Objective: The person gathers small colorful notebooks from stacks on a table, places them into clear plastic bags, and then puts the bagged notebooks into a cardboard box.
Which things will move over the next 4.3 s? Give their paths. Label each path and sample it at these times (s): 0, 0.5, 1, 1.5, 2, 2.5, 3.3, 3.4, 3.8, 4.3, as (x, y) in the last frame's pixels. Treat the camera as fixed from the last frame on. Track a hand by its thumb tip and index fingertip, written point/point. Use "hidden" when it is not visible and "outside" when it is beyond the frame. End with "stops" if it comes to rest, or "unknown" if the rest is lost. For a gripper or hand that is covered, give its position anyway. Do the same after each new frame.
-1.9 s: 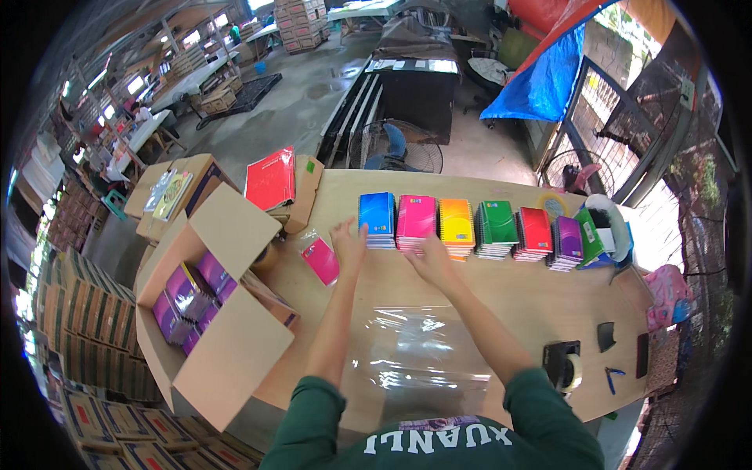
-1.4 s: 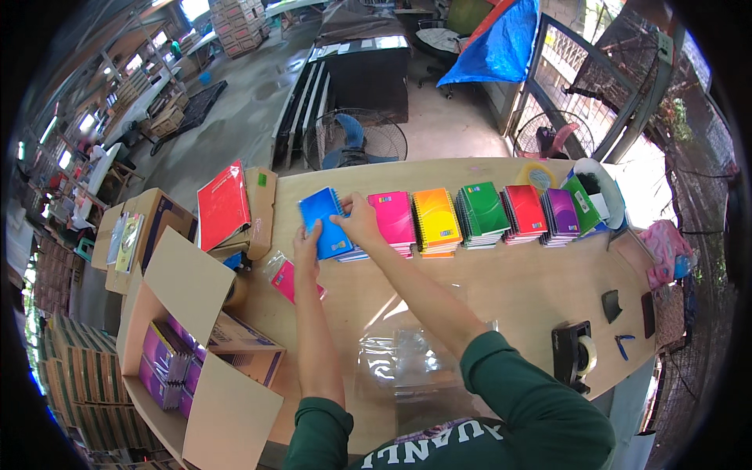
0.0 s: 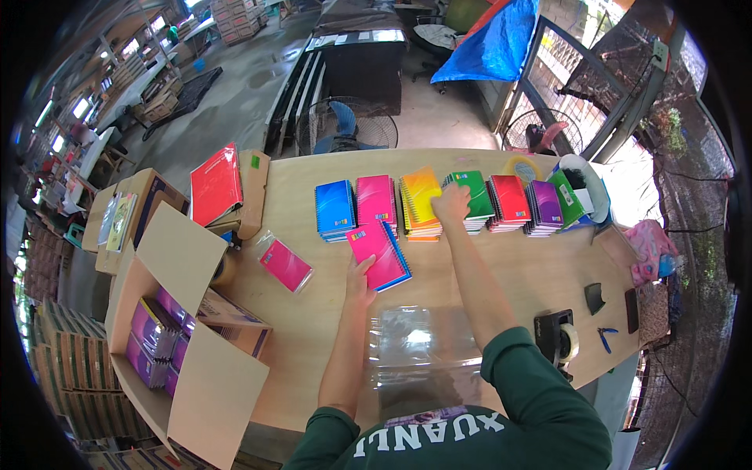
bundle of small spiral notebooks with blue cover: (381, 256) (386, 255) (390, 261) (390, 273) (413, 270) (409, 279) (411, 280) (411, 277) (414, 275) (435, 273)
pink spiral notebook: (377, 253) (385, 259) (388, 266) hidden hidden hidden hidden hidden hidden hidden
yellow spiral notebook: (421, 196) (398, 228) (397, 235) (392, 269) (416, 267) hidden hidden hidden hidden hidden
red spiral notebook: (510, 197) (510, 197) (510, 197) (503, 194) (476, 213) (410, 277) (432, 299) (432, 297) (435, 296) hidden
yellow spiral notebook: hidden (420, 198) (420, 198) (420, 198) (420, 198) (419, 198) (410, 276) (412, 273) (414, 271) (446, 261)
green spiral notebook: (472, 193) (472, 193) (472, 193) (472, 193) (472, 193) (472, 193) (472, 193) (472, 193) (469, 192) (438, 282)
left hand: (370, 256)/(368, 243) (371, 247)/(375, 236) (366, 254)/(377, 242) (384, 282)/(385, 263) (400, 263)/(406, 256) (402, 277)/(401, 266) (402, 280)/(404, 269) (404, 278)/(404, 267) (409, 276)/(407, 265) (421, 289)/(426, 278)
right hand: (435, 197)/(445, 193) (407, 229)/(415, 217) (408, 233)/(412, 232) (507, 186)/(517, 184) (483, 216)/(489, 209) (430, 206)/(443, 199) (448, 204)/(472, 187) (439, 213)/(466, 190) (460, 205)/(467, 190) (433, 316)/(433, 287)

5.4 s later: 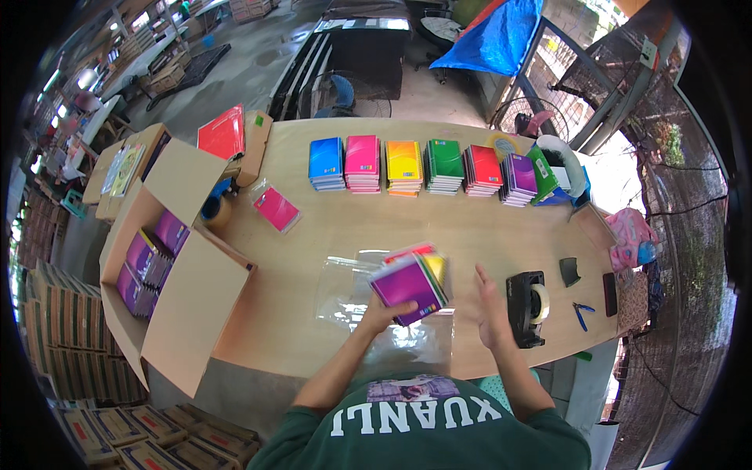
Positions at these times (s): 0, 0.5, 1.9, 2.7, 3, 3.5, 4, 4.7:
bundle of small spiral notebooks with blue cover: (409, 286) (428, 318) (419, 327) (409, 313) (401, 317) stops
clear plastic wrapping sheet: (382, 308) (382, 308) (382, 308) (382, 308) (400, 315) (396, 313) (392, 305) (395, 291)
left hand: (414, 304)/(409, 277) (411, 344)/(410, 286) (389, 368)/(380, 344) (385, 371)/(383, 350) (387, 364)/(383, 360) (388, 342)/(379, 341) (365, 313)/(362, 308) (412, 353)/(413, 326)
right hand: (473, 303)/(458, 283) (425, 342)/(442, 299) (406, 325)/(414, 300) (396, 313)/(403, 280) (427, 343)/(431, 334) (414, 362)/(413, 349) (436, 346)/(436, 339) (452, 301)/(453, 297)

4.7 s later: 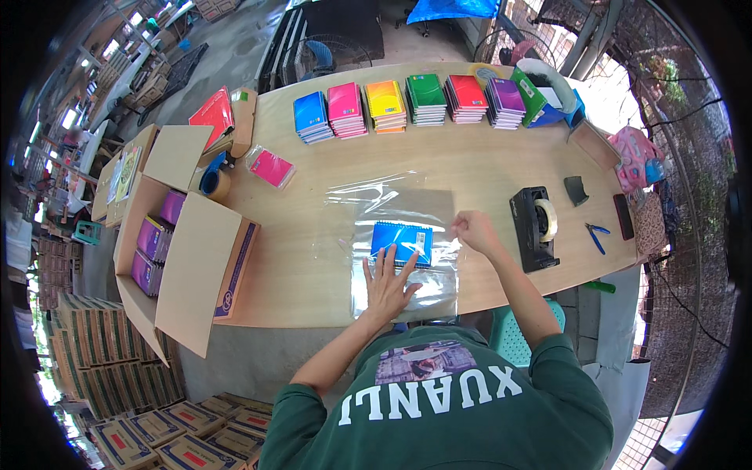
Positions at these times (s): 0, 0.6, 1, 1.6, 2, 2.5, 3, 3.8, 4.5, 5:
clear plastic wrapping sheet: (397, 229) (397, 235) (389, 227) (389, 228) (391, 230) (391, 233) (398, 234) (405, 242) (402, 245) (409, 247)
left hand: (420, 285)/(415, 255) (420, 296)/(416, 266) (418, 295)/(416, 265) (420, 290)/(415, 264) (421, 285)/(416, 260) (422, 279)/(414, 251) (431, 281)/(416, 246) (437, 277)/(407, 242) (400, 270)/(404, 247) (408, 276)/(415, 253)
right hand: (453, 226)/(454, 223) (395, 220)/(414, 226) (421, 206)/(420, 204) (415, 195)/(409, 193) (408, 194)/(405, 192) (407, 204)/(402, 202) (408, 238)/(401, 236) (408, 253)/(406, 250) (419, 270)/(422, 244) (557, 250)/(559, 252)

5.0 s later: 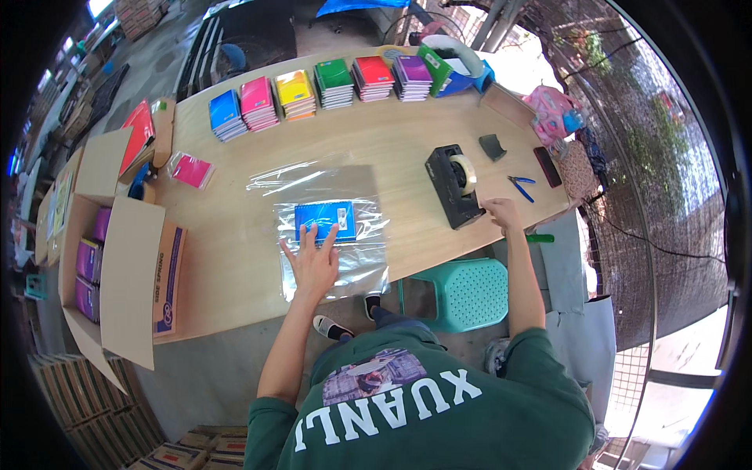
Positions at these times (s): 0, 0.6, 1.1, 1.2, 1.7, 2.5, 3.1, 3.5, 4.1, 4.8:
clear plastic wrapping sheet: (329, 223) (328, 223) (324, 223) (322, 224) (312, 224) (322, 234) (319, 232) (321, 232) (322, 228) (317, 234)
left hand: (333, 252)/(335, 227) (342, 260)/(335, 228) (348, 266)/(338, 229) (343, 259)/(326, 226) (338, 239)/(303, 237) (320, 271)/(305, 245) (303, 273)/(331, 242) (346, 259)/(321, 230) (329, 238)/(320, 237) (319, 241)/(315, 237)
right hand: (479, 202)/(482, 204) (449, 226)/(444, 220) (335, 225)/(309, 181) (343, 220)/(322, 177) (319, 232)/(317, 193) (354, 219)/(342, 217) (320, 237)/(295, 198) (317, 234)/(301, 174) (320, 205)/(312, 175) (391, 215)/(387, 199)

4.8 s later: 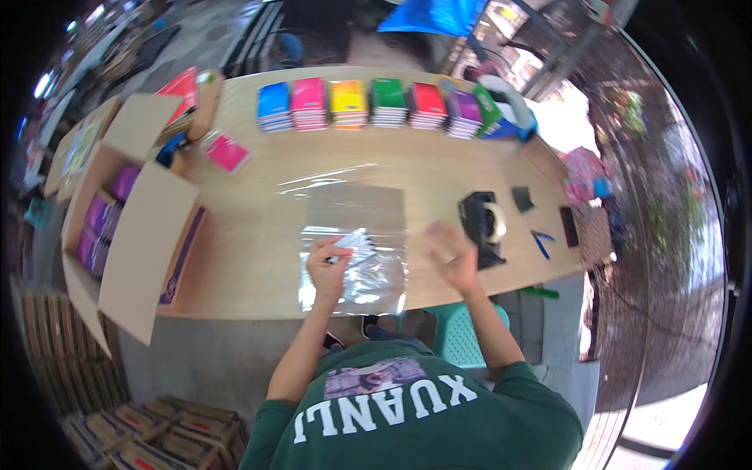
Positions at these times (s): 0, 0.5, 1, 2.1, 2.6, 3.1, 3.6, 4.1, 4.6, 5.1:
bundle of small spiral notebooks with blue cover: (351, 248) (355, 246) (361, 248) (360, 245) (360, 247) (357, 246) (360, 248) (378, 246) (370, 259) (367, 259)
clear plastic wrapping sheet: (351, 248) (355, 246) (361, 248) (360, 244) (360, 246) (357, 246) (360, 248) (387, 242) (370, 259) (367, 259)
left hand: (351, 256)/(348, 251) (351, 253)/(348, 250) (360, 253)/(356, 254) (360, 250)/(356, 254) (361, 249)/(358, 251) (361, 248)/(356, 254) (362, 246)/(337, 209) (365, 266)/(344, 214) (344, 271)/(358, 256) (375, 286)/(356, 236)
right hand: (428, 250)/(429, 234) (500, 269)/(499, 274) (386, 251)/(407, 221) (364, 236)/(377, 196) (367, 247)/(368, 200) (368, 235)/(401, 189) (366, 255)/(400, 223) (395, 274)/(389, 250) (395, 266)/(384, 249) (366, 283)/(381, 232)

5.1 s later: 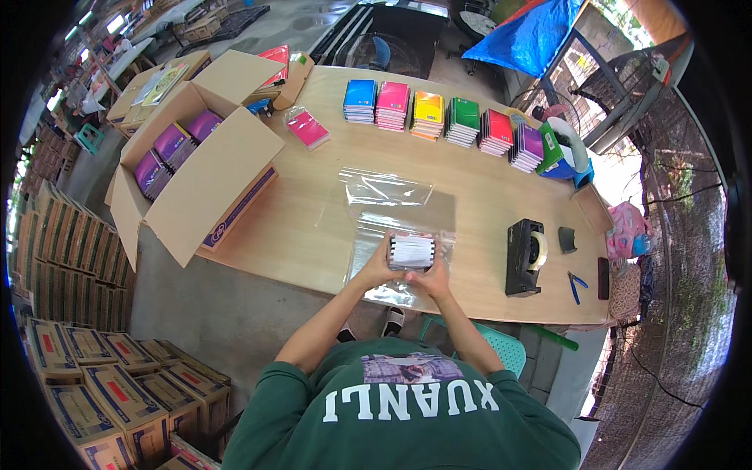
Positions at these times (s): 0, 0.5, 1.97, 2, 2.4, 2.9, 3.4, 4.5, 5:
left hand: (413, 278)/(405, 230) (403, 271)/(396, 252) (384, 292)/(422, 268) (387, 292)/(423, 268) (410, 275)/(410, 247) (413, 256)/(406, 238) (415, 255)/(410, 234) (405, 253)/(406, 247) (403, 254)/(402, 252)
right hand: (405, 274)/(429, 232) (436, 242)/(446, 232) (411, 250)/(399, 236) (409, 250)/(397, 233) (411, 251)/(421, 203) (414, 239)/(416, 221) (418, 251)/(434, 208) (540, 279)/(542, 280) (517, 302)/(512, 302)

